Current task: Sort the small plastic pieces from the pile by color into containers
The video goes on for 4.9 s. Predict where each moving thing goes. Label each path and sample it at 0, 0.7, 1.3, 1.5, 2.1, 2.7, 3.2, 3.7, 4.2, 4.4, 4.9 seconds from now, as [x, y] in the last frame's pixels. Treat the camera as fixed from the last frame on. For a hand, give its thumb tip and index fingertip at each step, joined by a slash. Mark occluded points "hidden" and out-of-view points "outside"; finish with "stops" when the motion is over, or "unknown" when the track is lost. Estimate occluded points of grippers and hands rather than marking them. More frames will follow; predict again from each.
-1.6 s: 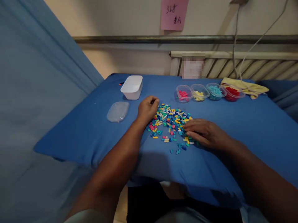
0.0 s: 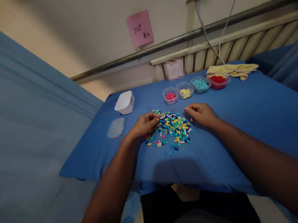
left hand: [161, 120]/[160, 119] [162, 116]/[164, 115] [157, 135]/[158, 136] [154, 142]/[158, 143] [158, 139]/[159, 142] [160, 143]/[160, 144] [178, 123]/[177, 122] [177, 120]/[174, 118] stops
right hand: [185, 109]/[185, 114] [185, 110]/[185, 114] [185, 112]/[185, 115] [185, 112]/[186, 115] [180, 121]/[177, 122] [173, 133]/[171, 134] [177, 121]/[174, 121] [177, 122]/[178, 121] [176, 121]/[179, 121] [176, 121]/[179, 121] [174, 122]/[177, 122]

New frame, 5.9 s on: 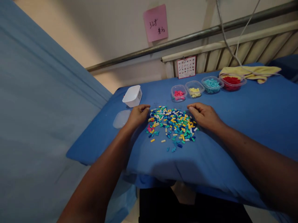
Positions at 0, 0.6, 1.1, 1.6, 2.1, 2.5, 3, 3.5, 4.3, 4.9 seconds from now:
left hand: [150, 109]/[152, 107] [153, 122]/[156, 123] [159, 120]/[161, 120] [151, 120]/[152, 119] [153, 117]/[155, 118] [165, 102]/[165, 104] [159, 103]/[159, 105] [150, 120]/[152, 120] [149, 127]/[150, 128] [148, 128]/[150, 126]
right hand: [189, 109]/[186, 109] [187, 114]/[184, 116] [186, 115]/[186, 118] [187, 114]/[186, 118] [187, 114]/[186, 118] [185, 113]/[185, 118] [186, 112]/[186, 118] [186, 114]/[186, 119] stops

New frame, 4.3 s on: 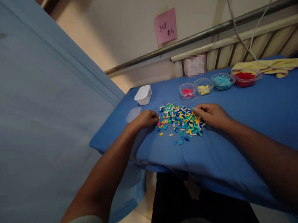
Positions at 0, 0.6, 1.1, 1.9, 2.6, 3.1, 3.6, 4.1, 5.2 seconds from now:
left hand: [157, 121]/[158, 123] [156, 122]/[158, 121] [161, 124]/[164, 125] [177, 98]/[179, 98] [156, 126]/[159, 126] [160, 126]/[162, 126] [161, 124]/[162, 124] [161, 126]/[162, 123] [184, 112]/[183, 114]

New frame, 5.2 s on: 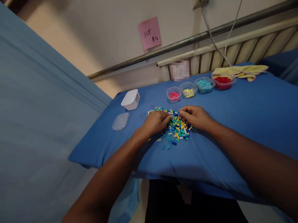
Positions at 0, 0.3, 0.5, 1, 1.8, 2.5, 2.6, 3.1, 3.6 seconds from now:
pile of mixed-color plastic pieces: [173, 126] [173, 126] [173, 126] [168, 125] [165, 127] [166, 127] [164, 127] [164, 128] [161, 127]
left hand: [172, 117]/[171, 119] [167, 106]/[171, 106] [166, 105]/[171, 105] [182, 133]/[180, 119] [161, 126]/[161, 115] [160, 111]/[164, 107] [158, 110]/[161, 106] [147, 104]/[154, 107] [147, 103]/[154, 108]
right hand: [179, 112]/[179, 116] [182, 106]/[181, 111] [181, 106]/[181, 110] [183, 107]/[180, 108] [171, 132]/[168, 121] [174, 130]/[174, 116] [172, 135]/[170, 119] [155, 121]/[159, 110] [165, 153]/[160, 135]

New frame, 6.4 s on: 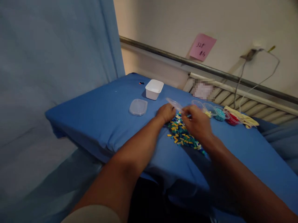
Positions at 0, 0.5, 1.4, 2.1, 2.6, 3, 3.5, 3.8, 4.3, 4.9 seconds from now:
clear plastic lid: [176, 105] [228, 132] [245, 120] stops
pile of mixed-color plastic pieces: [184, 133] [184, 133] [191, 121] [208, 123] stops
right hand: [184, 115]/[182, 114] [225, 138]/[224, 135] [207, 135]/[202, 135] [204, 137]/[199, 136] [205, 138]/[200, 137] [204, 137]/[200, 137] [201, 141]/[198, 139] [202, 140]/[199, 140] [215, 129]/[211, 127] [214, 130]/[219, 124]

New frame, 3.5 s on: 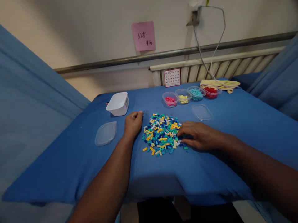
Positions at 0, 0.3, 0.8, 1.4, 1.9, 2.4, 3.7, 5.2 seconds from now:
left hand: [142, 112]/[143, 118] [142, 112]/[142, 119] [142, 112]/[142, 119] [142, 112]/[143, 118] [142, 112]/[142, 119] [143, 112]/[142, 119] [144, 113]/[144, 119] [168, 138]/[171, 137]
right hand: [183, 141]/[179, 140] [184, 139]/[181, 141] [193, 119]/[190, 117] [197, 117]/[201, 107] [189, 122]/[184, 121] [180, 141]/[175, 141] [180, 145]/[177, 144] [181, 131]/[178, 129]

